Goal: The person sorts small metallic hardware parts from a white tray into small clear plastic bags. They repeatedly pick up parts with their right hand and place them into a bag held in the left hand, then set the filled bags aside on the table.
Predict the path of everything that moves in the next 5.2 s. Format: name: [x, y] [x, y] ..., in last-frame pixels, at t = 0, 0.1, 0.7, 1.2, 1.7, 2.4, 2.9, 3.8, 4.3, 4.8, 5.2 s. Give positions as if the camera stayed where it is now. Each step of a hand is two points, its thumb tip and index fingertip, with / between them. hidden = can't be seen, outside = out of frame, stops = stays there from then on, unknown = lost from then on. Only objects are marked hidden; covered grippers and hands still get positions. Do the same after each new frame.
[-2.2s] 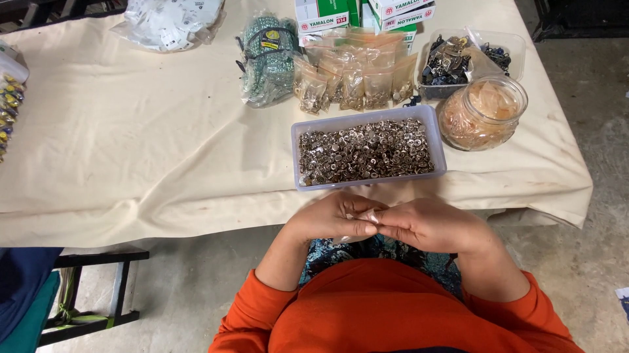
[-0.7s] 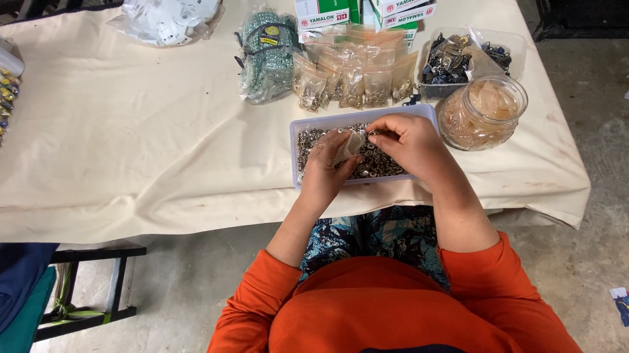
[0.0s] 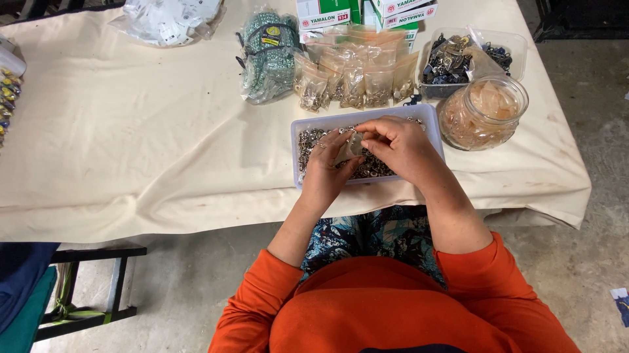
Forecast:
right hand: [364, 143]/[357, 132] [370, 138]/[362, 134] [377, 144]/[375, 139] [367, 138]/[361, 132] [376, 155]/[374, 143] [371, 131]/[371, 126] [364, 134]/[363, 130] [375, 154]/[374, 146] [378, 135]/[375, 128] [362, 139]/[354, 132] [364, 139]/[357, 134]

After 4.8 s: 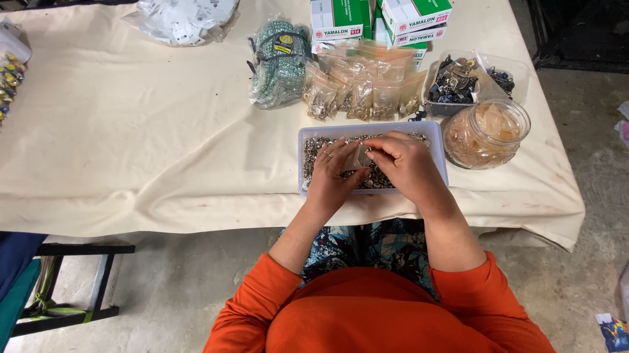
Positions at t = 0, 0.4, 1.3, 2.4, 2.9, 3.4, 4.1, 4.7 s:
right hand: [371, 150]/[364, 142] [373, 150]/[367, 144] [379, 158]/[379, 153] [373, 174]/[375, 162] [379, 159]/[378, 155] [372, 155]/[366, 147] [383, 176]/[376, 156] [381, 150]/[378, 144]

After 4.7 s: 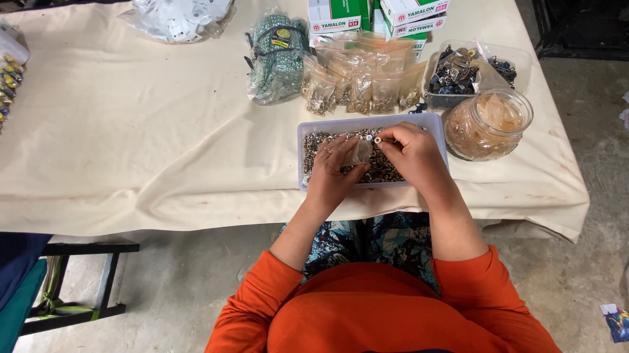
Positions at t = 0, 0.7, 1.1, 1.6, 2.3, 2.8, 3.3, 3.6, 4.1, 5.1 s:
right hand: [381, 143]/[378, 137] [368, 139]/[363, 132] [379, 136]/[372, 132] [374, 158]/[373, 153] [390, 143]/[384, 138] [381, 136]/[373, 133] [368, 145]/[363, 140] [381, 162]/[379, 143] [386, 150]/[379, 149] [384, 163]/[381, 155]

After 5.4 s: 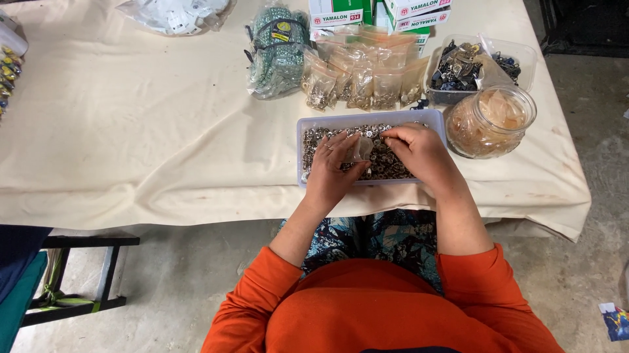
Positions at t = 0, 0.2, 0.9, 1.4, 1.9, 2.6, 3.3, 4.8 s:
right hand: [387, 140]/[381, 136] [384, 139]/[377, 129] [376, 164]/[375, 153] [383, 145]/[380, 138] [372, 142]/[369, 134] [386, 144]/[379, 136] [384, 139]/[379, 130] [383, 137]/[381, 134]

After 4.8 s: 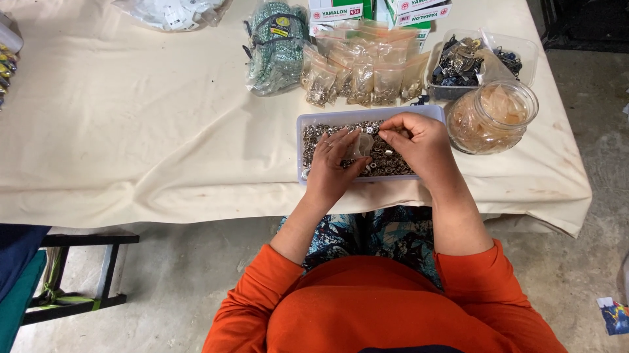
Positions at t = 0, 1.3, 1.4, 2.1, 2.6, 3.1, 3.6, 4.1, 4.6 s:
small clear zip bag: [361, 145] [361, 146] [361, 146] [361, 141] [359, 150] [380, 100] [345, 79] stops
left hand: [370, 161]/[358, 131] [371, 161]/[357, 133] [370, 162]/[358, 133] [374, 169]/[353, 117] [367, 160]/[373, 142] [370, 162]/[367, 128] [372, 157]/[375, 138] stops
right hand: [384, 133]/[382, 130] [386, 146]/[382, 143] [384, 141]/[379, 138] [374, 129]/[369, 127] [363, 150]/[364, 143] [394, 95]/[395, 96] [357, 84]/[355, 70] [498, 83]/[516, 87] [534, 95]/[530, 94]

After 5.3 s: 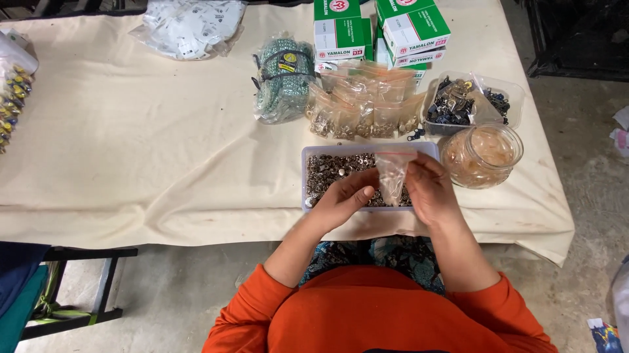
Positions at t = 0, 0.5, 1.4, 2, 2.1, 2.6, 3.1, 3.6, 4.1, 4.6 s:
small clear zip bag: [393, 175] [371, 172] [367, 186] [364, 206] [365, 210] [358, 214] [355, 187] [349, 173] stops
left hand: [379, 184]/[385, 167] [357, 174]/[364, 174] [372, 181]/[369, 199] [378, 210]/[384, 194] [376, 216]/[382, 198] [376, 229]/[376, 202] [364, 206]/[362, 172] [362, 188]/[350, 158] [364, 184]/[351, 154] [370, 186]/[358, 156]
right hand: [411, 166]/[407, 163] [376, 195]/[378, 196] [382, 199]/[380, 192] [373, 208]/[371, 204] [370, 215]/[371, 210] [375, 217]/[370, 219] [374, 200]/[368, 170] [374, 185]/[370, 178] [383, 172]/[379, 161] [373, 170]/[370, 159]

